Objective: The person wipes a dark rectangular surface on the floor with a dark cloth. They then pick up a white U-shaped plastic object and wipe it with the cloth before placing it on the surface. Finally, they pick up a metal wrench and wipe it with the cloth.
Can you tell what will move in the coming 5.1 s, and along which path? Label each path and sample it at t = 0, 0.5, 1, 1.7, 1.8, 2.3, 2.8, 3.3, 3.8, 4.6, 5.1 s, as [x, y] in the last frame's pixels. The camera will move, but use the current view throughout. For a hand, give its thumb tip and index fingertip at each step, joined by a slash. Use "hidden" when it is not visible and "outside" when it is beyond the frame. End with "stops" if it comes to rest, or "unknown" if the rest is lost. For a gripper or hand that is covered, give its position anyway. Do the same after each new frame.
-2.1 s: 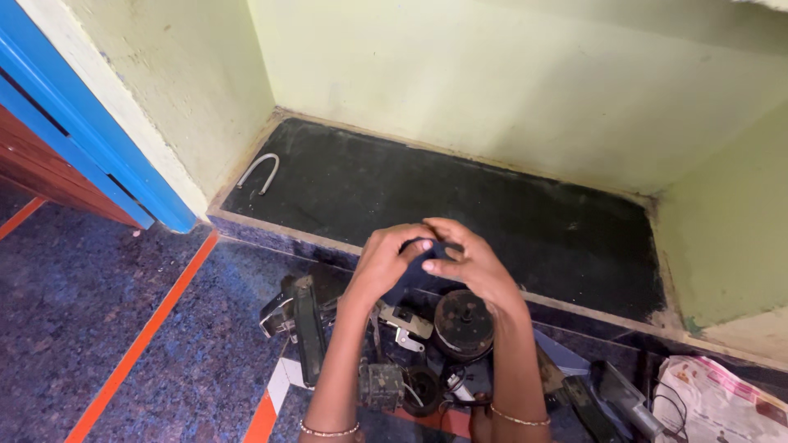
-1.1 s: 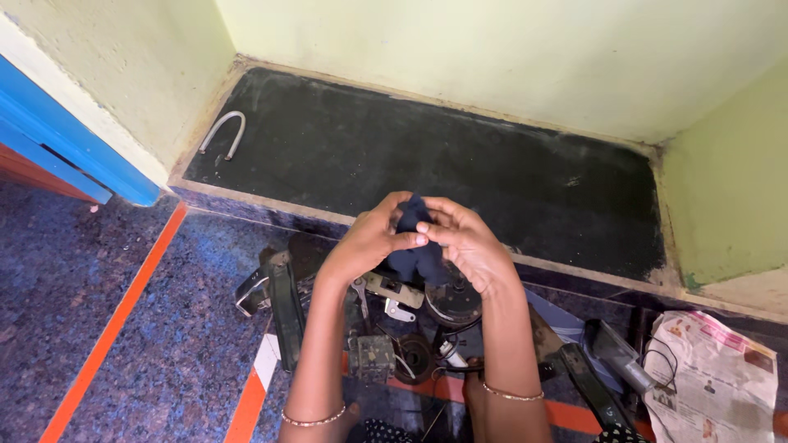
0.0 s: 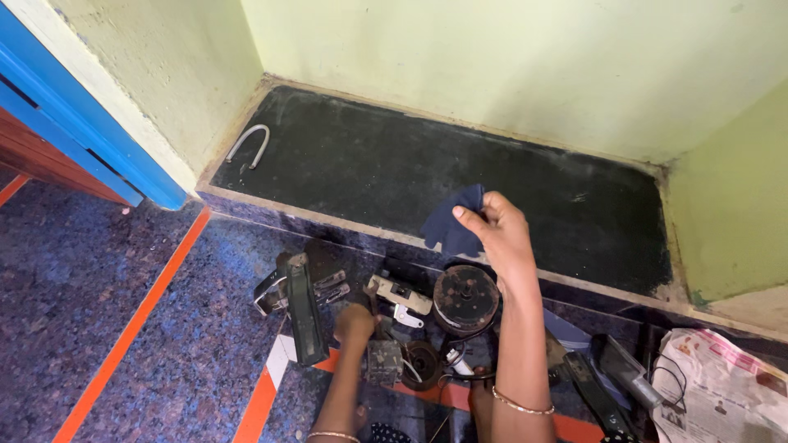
dark blue cloth: [453, 223] [489, 209] [475, 195] [483, 183] [493, 180] [479, 198] [468, 174] [480, 173] [470, 172] [494, 170] [470, 176]
metal open-ended wrench: [374, 310] [383, 291] [432, 204] [446, 211] [448, 210] [437, 205] [434, 202] [435, 201] [434, 199] [437, 198] [429, 195]
left hand: [380, 317]/[363, 315] [386, 292]/[383, 298] [431, 218]/[430, 225] [442, 228]/[435, 225] [442, 229]/[435, 227] [433, 223]/[426, 222] [430, 220]/[426, 217] [434, 218]/[431, 220] [429, 218]/[424, 214] stops
right hand: [458, 211]/[462, 208] [496, 186]/[497, 184] [472, 190]/[481, 180] [480, 190]/[486, 171] [487, 187]/[495, 169] [477, 191]/[484, 178] [464, 201]/[465, 168] [473, 198]/[476, 163] [463, 198]/[460, 160] [486, 195]/[487, 158] [462, 199]/[459, 167]

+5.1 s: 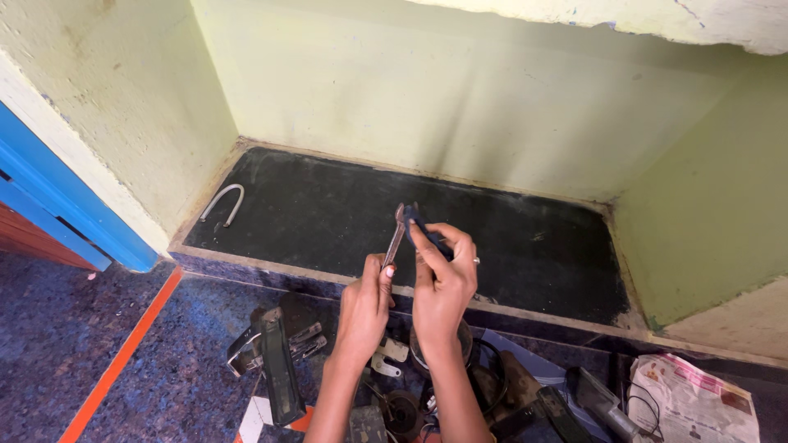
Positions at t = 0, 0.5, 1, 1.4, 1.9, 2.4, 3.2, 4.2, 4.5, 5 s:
dark blue cloth: [424, 233] [437, 232] [456, 238] [458, 240] [442, 254] [435, 258] [558, 249] [404, 338] [449, 274] [448, 244]
metal open-ended wrench: [392, 251] [408, 256] [416, 259] [417, 262] [344, 241] [327, 242] [337, 238] [386, 272] [376, 257] [407, 258]
left hand: [390, 267]/[387, 267] [401, 273]/[398, 265] [407, 274]/[403, 269] [409, 276]/[406, 271] [384, 259]/[361, 246] [374, 256]/[344, 245] [364, 256]/[338, 237] [382, 282]/[376, 261] [373, 264]/[365, 260] [402, 272]/[408, 248]
right hand: [419, 253]/[413, 225] [418, 241]/[437, 213] [432, 240]/[451, 229] [433, 242]/[453, 235] [416, 251]/[434, 242] [414, 261]/[428, 241] [564, 238]/[576, 230] [381, 328]/[367, 316] [439, 267]/[448, 244] [440, 237]/[445, 217]

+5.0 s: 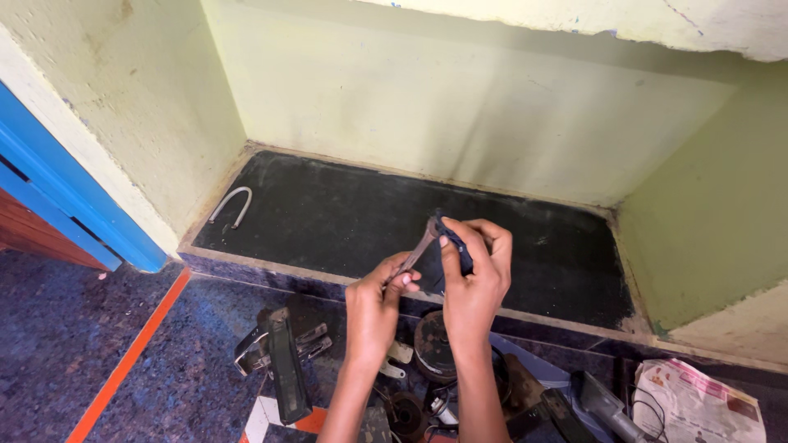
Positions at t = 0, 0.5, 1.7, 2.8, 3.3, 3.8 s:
dark blue cloth: [452, 246] [444, 234] [436, 228] [445, 237] [426, 244] [454, 255]
left hand: [406, 273]/[412, 250] [411, 272]/[414, 253] [401, 270]/[403, 251] [384, 284]/[400, 246] [397, 267]/[400, 249] [395, 275]/[404, 253]
right hand: [444, 239]/[450, 219] [441, 246]/[440, 219] [428, 249]/[427, 221] [437, 248]/[433, 225] [426, 248]/[424, 232] [449, 240]/[481, 210]

